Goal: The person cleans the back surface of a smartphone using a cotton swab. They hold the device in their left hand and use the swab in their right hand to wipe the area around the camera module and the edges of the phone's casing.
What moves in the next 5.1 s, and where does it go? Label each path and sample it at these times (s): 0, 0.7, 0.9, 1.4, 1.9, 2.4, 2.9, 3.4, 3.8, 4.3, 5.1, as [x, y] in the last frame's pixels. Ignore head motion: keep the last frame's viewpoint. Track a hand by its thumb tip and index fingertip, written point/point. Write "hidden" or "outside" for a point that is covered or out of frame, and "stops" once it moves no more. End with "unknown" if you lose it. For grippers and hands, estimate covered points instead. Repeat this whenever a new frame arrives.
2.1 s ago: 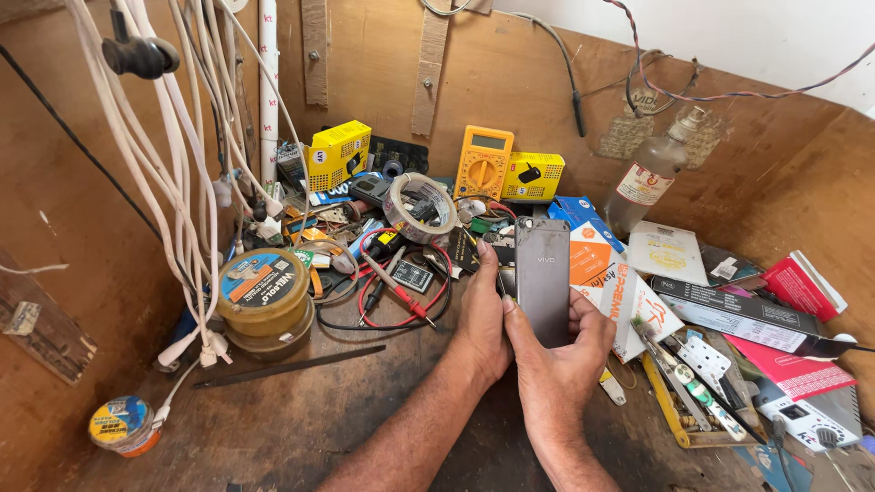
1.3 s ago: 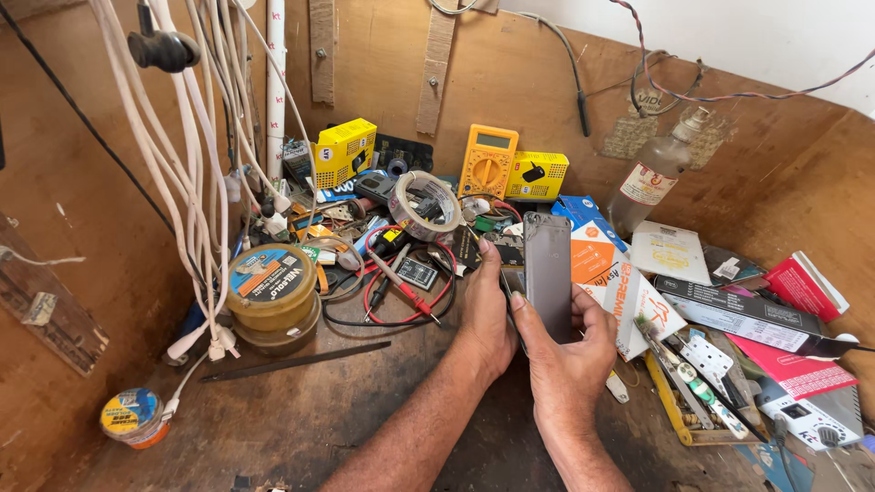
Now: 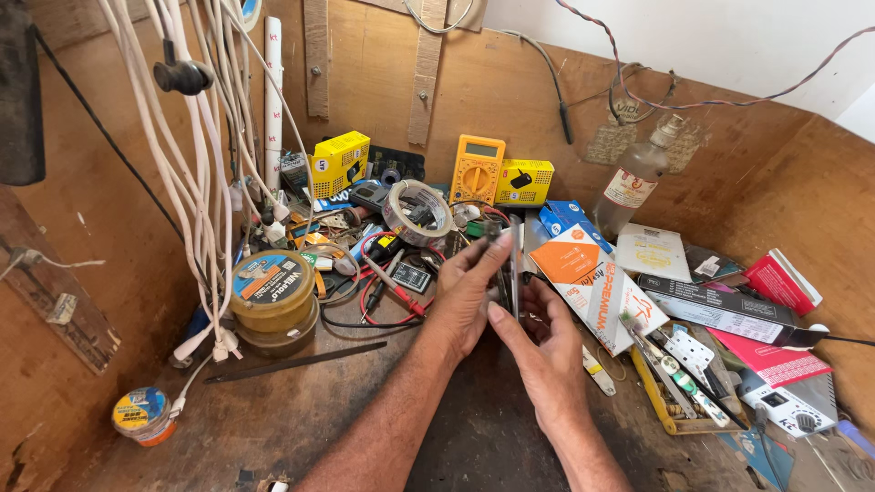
grey smartphone with cracked screen: [511, 273] [527, 290] [534, 309] [533, 327] [523, 326] [517, 277] [504, 248] [495, 246] [497, 245] stops
thin flat pry tool with blue label: [595, 369] [595, 369] [595, 369] [595, 369] [595, 369] [563, 331] [571, 273] [538, 241] [539, 239] [536, 239] [540, 264]
left hand: [503, 241]/[511, 239] [464, 216]/[498, 239] [520, 236]/[502, 211] [547, 383]/[553, 258] [520, 362]/[529, 278] [519, 312]/[496, 240] [520, 270]/[488, 181] [517, 269]/[480, 187] [520, 268]/[481, 187] stops
right hand: [500, 313]/[528, 283] [518, 333]/[545, 294] [530, 358]/[555, 300] [536, 366]/[542, 281] [556, 329]/[572, 287] [561, 334]/[581, 336] [571, 276]/[577, 262] [543, 235]/[544, 225] [543, 235]/[542, 230] [547, 238]/[544, 235] [548, 238]/[546, 243]

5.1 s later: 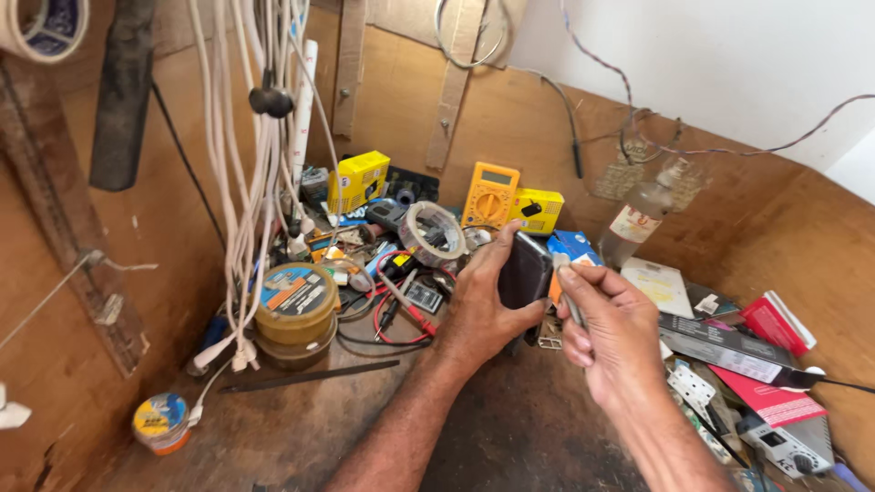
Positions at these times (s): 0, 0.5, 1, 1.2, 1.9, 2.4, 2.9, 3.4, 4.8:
thin flat pry tool with blue label: [571, 298] [565, 294] [564, 275] [569, 293] [590, 300] [593, 303] [587, 306] [578, 283] [583, 327]
left hand: [540, 299]/[514, 217] [537, 302]/[502, 220] [540, 304]/[504, 221] [542, 303]/[503, 218] [543, 309]/[506, 225] [548, 315]/[515, 226] [554, 320]/[518, 224] [550, 314]/[511, 227] [546, 320]/[517, 228]

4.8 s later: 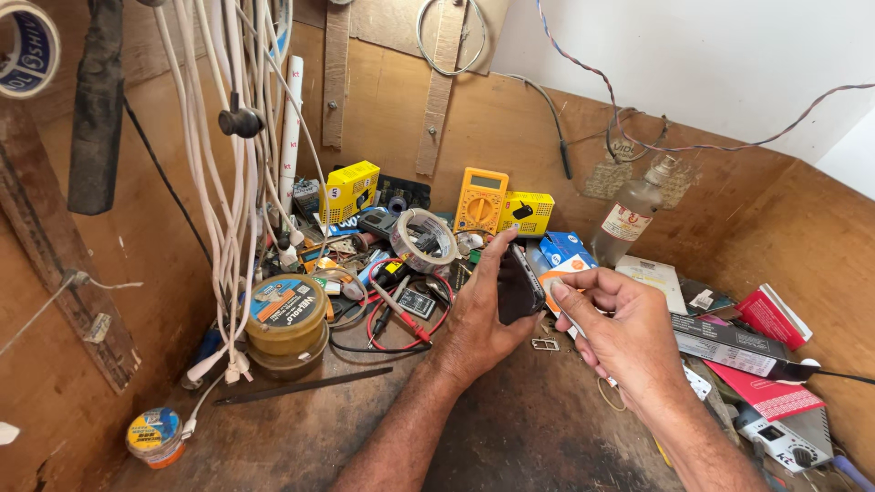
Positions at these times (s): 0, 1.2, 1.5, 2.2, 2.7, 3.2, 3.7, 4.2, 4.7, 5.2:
grey smartphone with cracked screen: [518, 287] [514, 291] [513, 290] [518, 288] [511, 281] [498, 274] [511, 282] [531, 291] [533, 311] [552, 317]
thin flat pry tool with blue label: [571, 325] [552, 313] [552, 312] [544, 301] [603, 306] [577, 365] [623, 419] stops
left hand: [538, 320]/[507, 230] [532, 322]/[500, 225] [534, 319]/[496, 228] [535, 321]/[498, 229] [530, 303]/[486, 222] [527, 275]/[471, 219] [515, 267]/[498, 250] [486, 251]/[495, 264] [497, 277]/[499, 292] [520, 317]/[513, 311]
right hand: [559, 288]/[554, 289] [538, 285]/[539, 292] [536, 289]/[539, 298] [545, 286]/[543, 290] [603, 282]/[602, 289] [560, 351]/[570, 356] [543, 348]/[588, 312] [560, 315]/[563, 308] [588, 320]/[574, 326] [594, 323]/[576, 326]

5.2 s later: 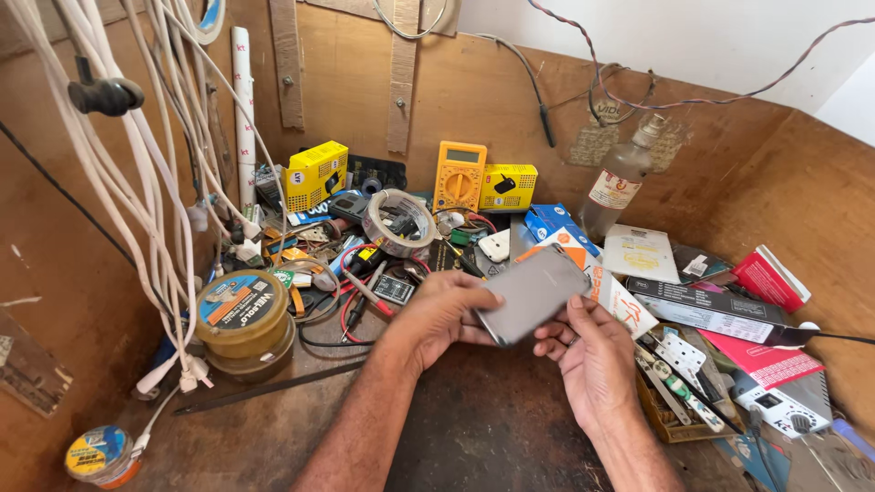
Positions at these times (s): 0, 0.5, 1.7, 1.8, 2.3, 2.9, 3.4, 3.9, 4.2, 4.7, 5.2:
grey smartphone with cracked screen: [532, 294] [519, 320] [491, 261] [490, 260] [487, 262] [488, 261] [487, 264] [500, 279] [523, 291] [532, 296] [525, 308]
left hand: [498, 297]/[491, 290] [501, 294]/[504, 307] [448, 237]/[500, 243] [448, 239]/[498, 244] [444, 243]/[494, 249] [442, 242]/[494, 249] [441, 242]/[491, 246] [462, 246]/[499, 254] [533, 286]/[482, 252] [497, 265]/[482, 227] [489, 276]/[493, 262]
right hand: [577, 297]/[559, 302] [569, 303]/[550, 314] [558, 301]/[533, 318] [555, 303]/[530, 315] [547, 305]/[521, 311] [544, 306]/[521, 312] [543, 308]/[520, 312] [517, 320]/[547, 290] [524, 322]/[541, 294] [548, 315]/[556, 299] [540, 320]/[549, 301]

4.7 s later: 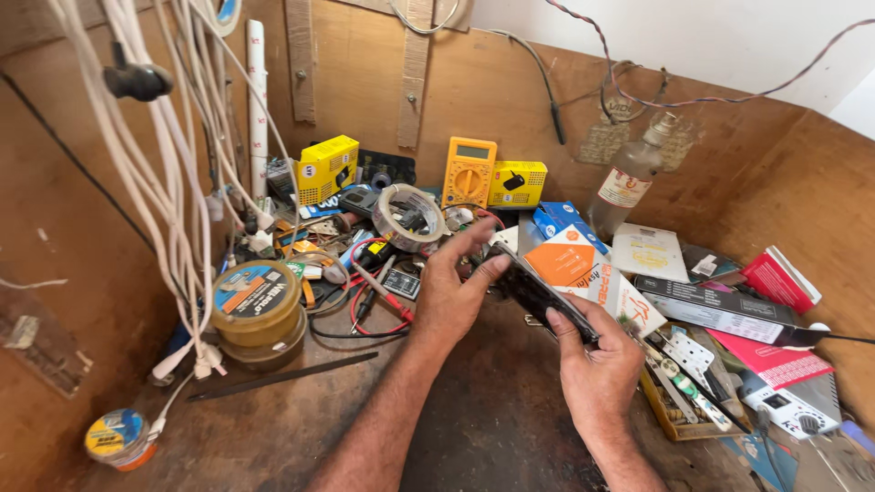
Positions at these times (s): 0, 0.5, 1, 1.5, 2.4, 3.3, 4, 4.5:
grey smartphone with cracked screen: [539, 294] [532, 306] [528, 311] [530, 313] [533, 300] [519, 310] [510, 311] [522, 318]
left hand: [504, 262]/[490, 225] [496, 273]/[500, 259] [494, 276]/[496, 263] [494, 298]/[496, 266] [486, 253]/[498, 263] [492, 265]/[497, 267] [485, 267]/[489, 275] [510, 304]/[508, 291]
right hand: [555, 313]/[563, 297] [546, 318]/[555, 299] [536, 319]/[549, 303] [544, 319]/[554, 298] [544, 316]/[556, 298] [533, 317]/[545, 305] [514, 317]/[522, 306] [525, 317]/[532, 305]

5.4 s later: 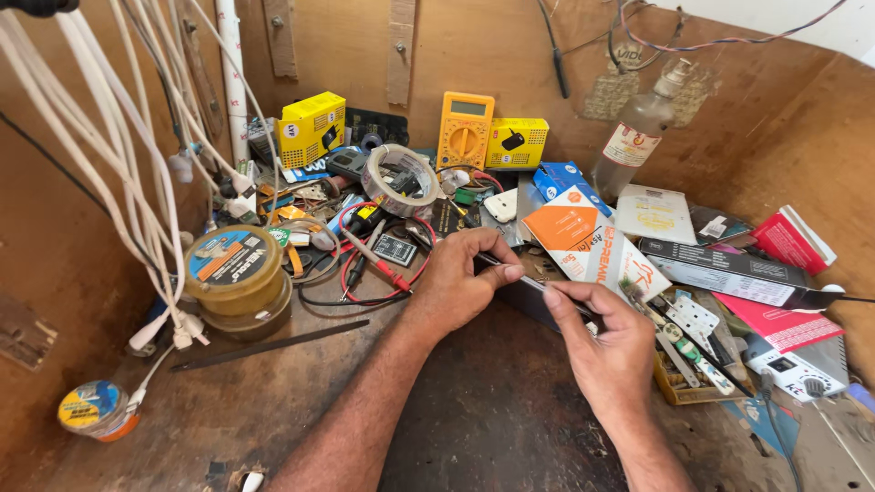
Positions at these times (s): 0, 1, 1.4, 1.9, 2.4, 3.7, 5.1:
grey smartphone with cracked screen: [536, 294] [539, 299] [536, 294] [530, 290] [500, 274] [527, 294] [476, 227]
left hand: [518, 272]/[509, 267] [519, 272]/[510, 269] [517, 271]/[506, 266] [517, 265]/[506, 266] [483, 257]/[478, 232] [497, 223]/[500, 227] [481, 246]/[481, 223]
right hand: [549, 295]/[551, 283] [565, 308]/[570, 295] [571, 307]/[574, 293] [535, 293]/[545, 283] [518, 313]/[530, 300] [546, 304]/[561, 286] [530, 290]/[548, 279]

